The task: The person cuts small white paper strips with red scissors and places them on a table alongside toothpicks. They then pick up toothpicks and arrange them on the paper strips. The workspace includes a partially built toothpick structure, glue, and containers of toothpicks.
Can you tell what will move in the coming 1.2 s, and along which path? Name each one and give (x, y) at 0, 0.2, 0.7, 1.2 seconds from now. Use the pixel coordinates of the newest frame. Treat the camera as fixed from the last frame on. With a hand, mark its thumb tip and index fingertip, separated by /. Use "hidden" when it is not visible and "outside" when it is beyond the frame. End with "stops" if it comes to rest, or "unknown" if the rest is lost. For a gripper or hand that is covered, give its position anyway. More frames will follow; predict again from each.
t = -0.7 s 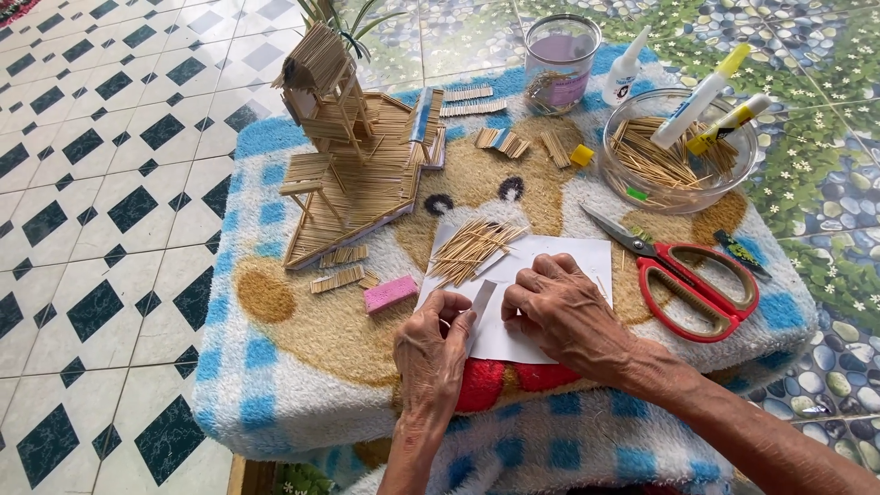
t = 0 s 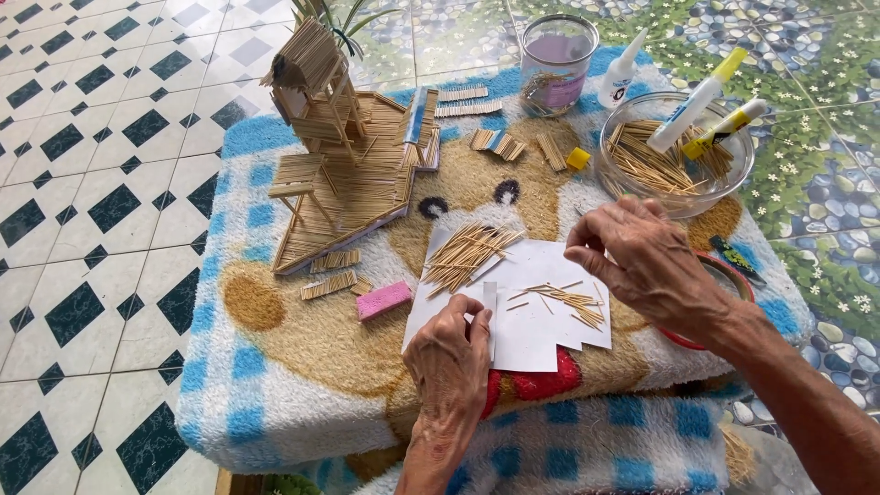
left hand: (484, 311)/(477, 320) (478, 306)/(472, 307) (421, 310)/(427, 304) (446, 194)/(445, 198)
right hand: (570, 255)/(581, 254) (578, 110)/(595, 108) (563, 17)/(568, 13) (594, 273)/(597, 261)

